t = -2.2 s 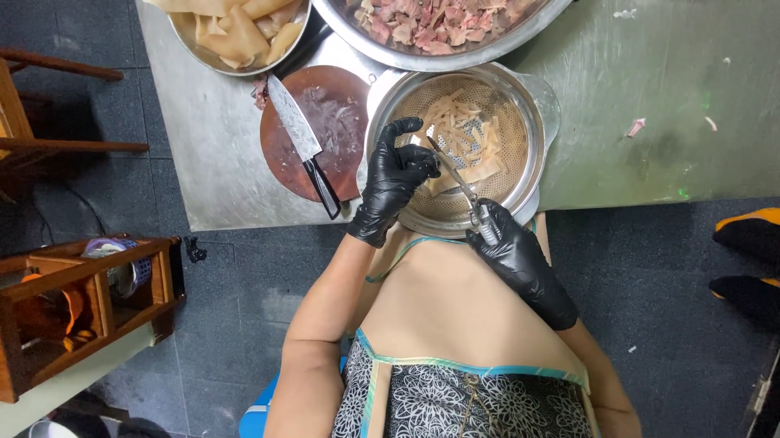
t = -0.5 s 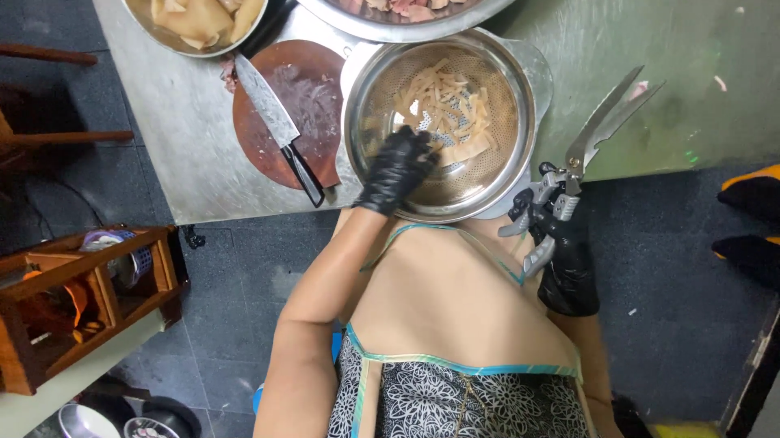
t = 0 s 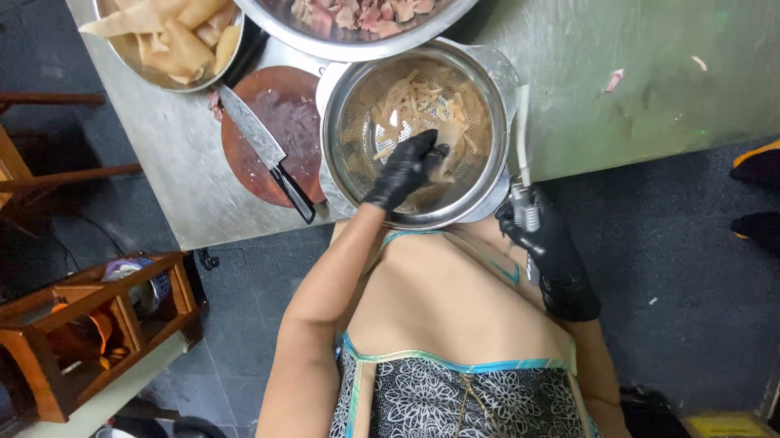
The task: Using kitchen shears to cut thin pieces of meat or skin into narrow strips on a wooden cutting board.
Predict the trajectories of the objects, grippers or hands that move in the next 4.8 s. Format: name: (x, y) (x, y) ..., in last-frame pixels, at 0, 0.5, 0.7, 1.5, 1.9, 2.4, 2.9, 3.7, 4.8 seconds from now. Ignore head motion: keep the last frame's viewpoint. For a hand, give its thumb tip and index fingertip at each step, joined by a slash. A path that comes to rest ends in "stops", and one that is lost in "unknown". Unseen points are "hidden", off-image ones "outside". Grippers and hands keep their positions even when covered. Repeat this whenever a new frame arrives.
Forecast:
kitchen shears with gray handles: (523, 186) (468, 190) (465, 198) stops
flat translucent piece of skin: (446, 142) (412, 163) (410, 168) (415, 164) (415, 165) (411, 162) (407, 166) stops
left hand: (445, 149)/(437, 132) (412, 171)/(416, 155) (404, 177)/(411, 161) (411, 171)/(414, 153) (411, 173)/(415, 157) (414, 178)/(409, 154) (412, 163)/(404, 155) (405, 160)/(403, 149) (409, 176)/(410, 172)
right hand: (490, 221)/(513, 186) (459, 231)/(473, 187) (460, 236)/(467, 189) (460, 236)/(469, 189) (453, 241)/(461, 195) (456, 229)/(468, 195) (453, 230)/(469, 186) (457, 228)/(468, 191) (451, 228)/(466, 194)

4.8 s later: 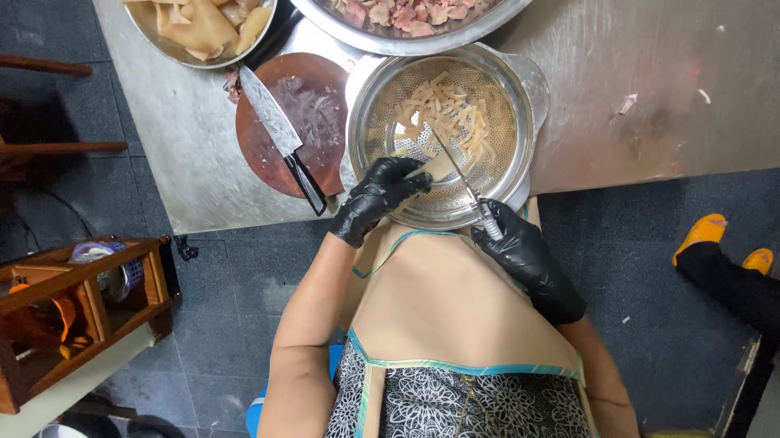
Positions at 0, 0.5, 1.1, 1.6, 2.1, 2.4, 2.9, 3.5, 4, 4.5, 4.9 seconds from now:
flat translucent piece of skin: (433, 169) (431, 164) (432, 160) (434, 164) (433, 160) (434, 152) (434, 159) (429, 166) (422, 168) (415, 182) (418, 183)
left hand: (432, 173)/(433, 170) (431, 170)/(430, 169) (427, 164)/(430, 164) (434, 171)/(437, 169) (433, 167)/(438, 168) (429, 152)/(434, 150) (434, 162)/(439, 158) (424, 150)/(427, 146) (431, 171)/(426, 150) (423, 168)/(399, 119) (425, 170)/(401, 117)

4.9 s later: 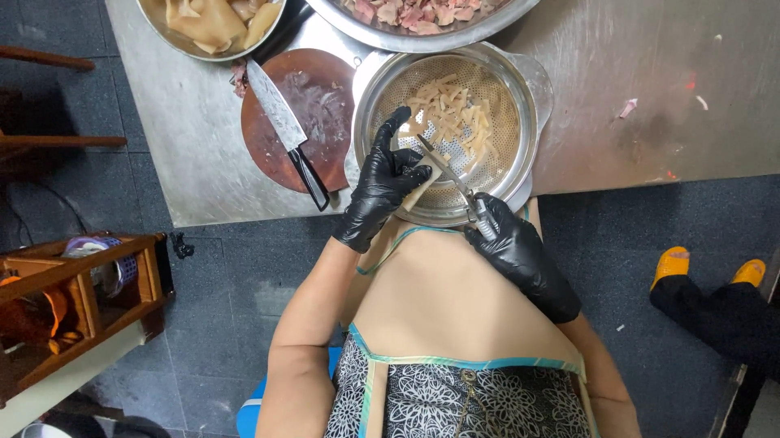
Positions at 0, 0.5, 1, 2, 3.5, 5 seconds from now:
flat translucent piece of skin: (422, 183) (430, 161) stops
left hand: (430, 170)/(407, 116) (425, 166)/(424, 157) (427, 168)/(426, 159) (421, 167)/(420, 157) (425, 161)/(424, 153) (429, 161)/(421, 151)

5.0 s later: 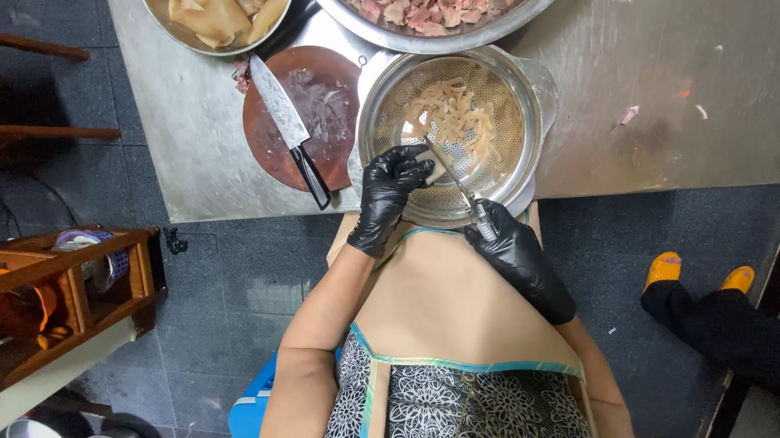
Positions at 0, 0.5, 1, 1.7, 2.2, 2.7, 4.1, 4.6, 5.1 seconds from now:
kitchen shears with gray handles: (469, 198) (472, 197) (471, 201) (470, 198) (473, 198) (472, 195) (594, 170) (569, 126) (561, 120)
left hand: (433, 162)/(424, 152) (427, 157)/(421, 150) (432, 160)/(427, 155) (434, 160)/(427, 152) (428, 147)/(423, 143) (438, 164)/(433, 157) (451, 140)/(444, 97) (341, 158)/(344, 121) (254, 273)/(256, 273)
right hand: (458, 227)/(475, 195) (460, 232)/(479, 199) (457, 229)/(474, 196) (455, 230)/(472, 196) (462, 228)/(481, 198) (452, 231)/(473, 197) (570, 182)/(574, 179) (552, 144)/(585, 113) (644, 280)/(658, 285)

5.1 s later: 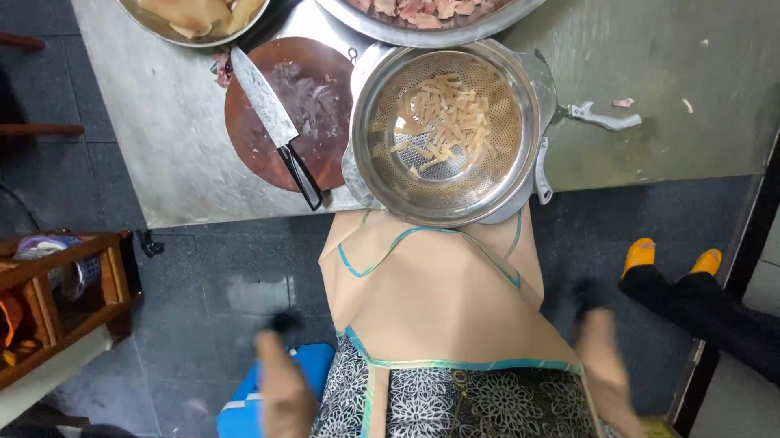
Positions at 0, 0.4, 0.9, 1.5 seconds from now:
pile of thin skin strips: (447, 119) (447, 119) (445, 137) (436, 138)
left hand: (232, 284)/(234, 284) (170, 277)/(178, 257) (451, 98)/(443, 87) (404, 136)/(411, 125)
right hand: (620, 272)/(632, 277) (628, 190)/(641, 177) (485, 182)/(491, 174) (456, 192)/(448, 176)

